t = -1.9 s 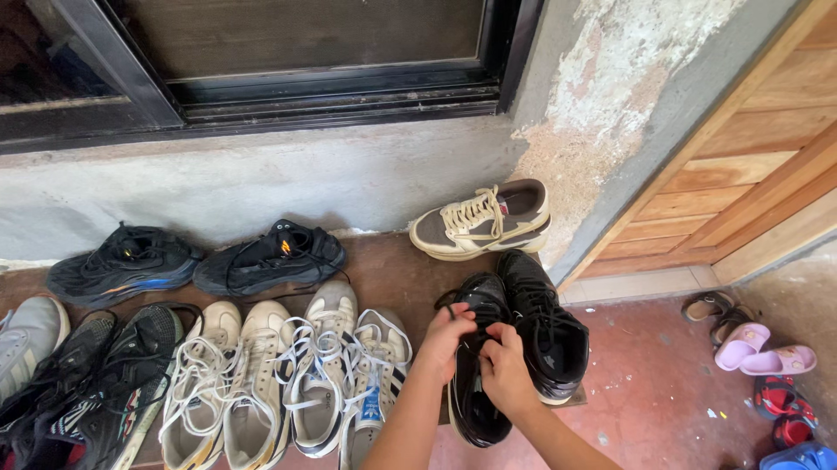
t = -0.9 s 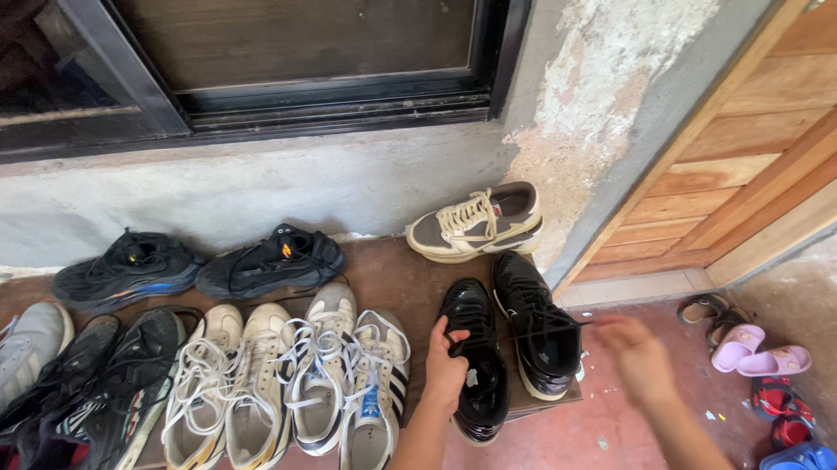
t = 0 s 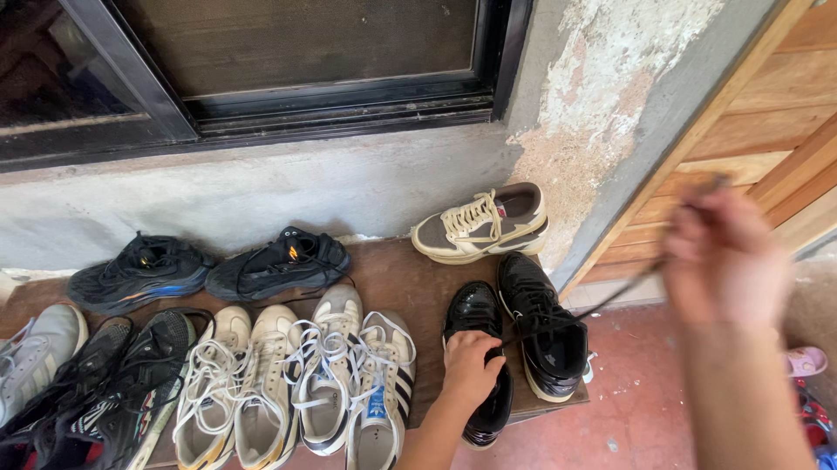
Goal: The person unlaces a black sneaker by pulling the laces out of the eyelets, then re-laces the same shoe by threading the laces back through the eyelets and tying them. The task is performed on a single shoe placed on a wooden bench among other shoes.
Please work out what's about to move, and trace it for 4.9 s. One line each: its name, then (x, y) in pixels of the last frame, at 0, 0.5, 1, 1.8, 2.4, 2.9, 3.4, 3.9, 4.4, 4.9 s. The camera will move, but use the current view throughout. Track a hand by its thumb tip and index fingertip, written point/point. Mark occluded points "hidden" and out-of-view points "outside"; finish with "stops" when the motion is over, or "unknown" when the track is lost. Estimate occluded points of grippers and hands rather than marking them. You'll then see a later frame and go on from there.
black shoelace: (575, 317) (511, 337) (538, 302) (534, 266) (474, 320) (467, 344) (464, 350) (471, 341) (513, 316) (478, 333)
left hand: (498, 359)/(496, 346) (488, 374)/(489, 359) (598, 389)/(607, 379) (502, 361)/(501, 356) (489, 361)/(481, 350) (464, 383)/(463, 375) (465, 382)/(464, 371) (462, 379)/(456, 352) (459, 373)/(456, 352) (467, 375)/(459, 354)
right hand: (726, 208)/(715, 221) (556, 330)/(560, 319) (567, 236)/(580, 250) (604, 109)/(610, 144) (480, 295)/(480, 289) (465, 349)/(465, 348) (471, 359)/(469, 358) (479, 367)/(474, 363) (610, 280)/(611, 293) (516, 264)/(502, 254)

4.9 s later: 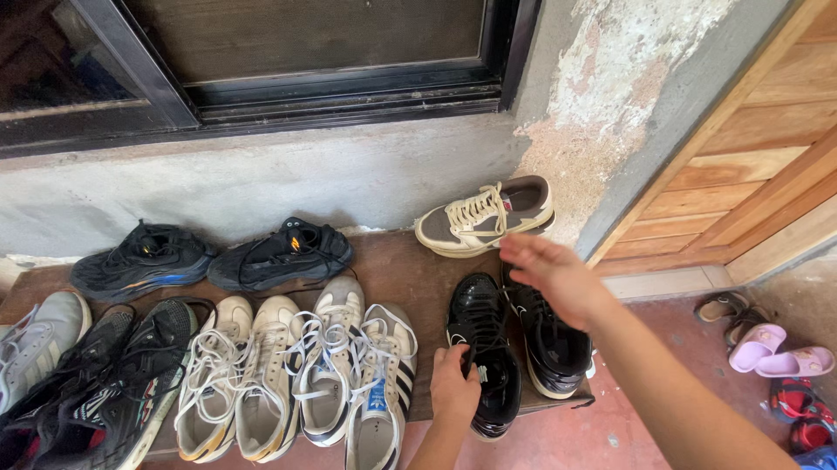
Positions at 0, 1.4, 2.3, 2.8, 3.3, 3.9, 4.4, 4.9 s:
black shoelace: (487, 326) (566, 320) (525, 334) (522, 335) (517, 340) (503, 367) (502, 330) (463, 344)
left hand: (473, 368)/(466, 347) (537, 375)/(510, 371) (516, 370)/(501, 359) (507, 365)/(504, 359) (508, 386)/(501, 383) (478, 371)/(474, 343) (471, 369)/(464, 360) (459, 367)/(452, 360)
right hand: (527, 257)/(513, 247) (719, 303)/(716, 316) (516, 345)/(517, 343) (520, 354)/(521, 346) (520, 376)/(523, 353) (463, 434)/(449, 428) (594, 199)/(577, 193) (466, 337)/(462, 337)

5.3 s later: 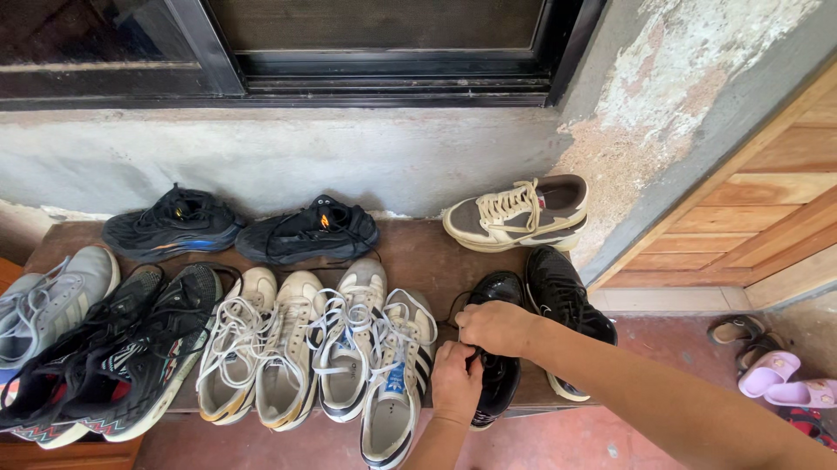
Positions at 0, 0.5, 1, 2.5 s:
black shoelace: (473, 334) (473, 338) (473, 343) (508, 296)
left hand: (475, 358)/(471, 353) (474, 360)/(469, 357) (472, 354)/(465, 351) (518, 310)/(518, 312)
right hand: (480, 344)/(479, 345) (479, 350)/(480, 354) (465, 339)/(464, 337) (502, 263)/(500, 267)

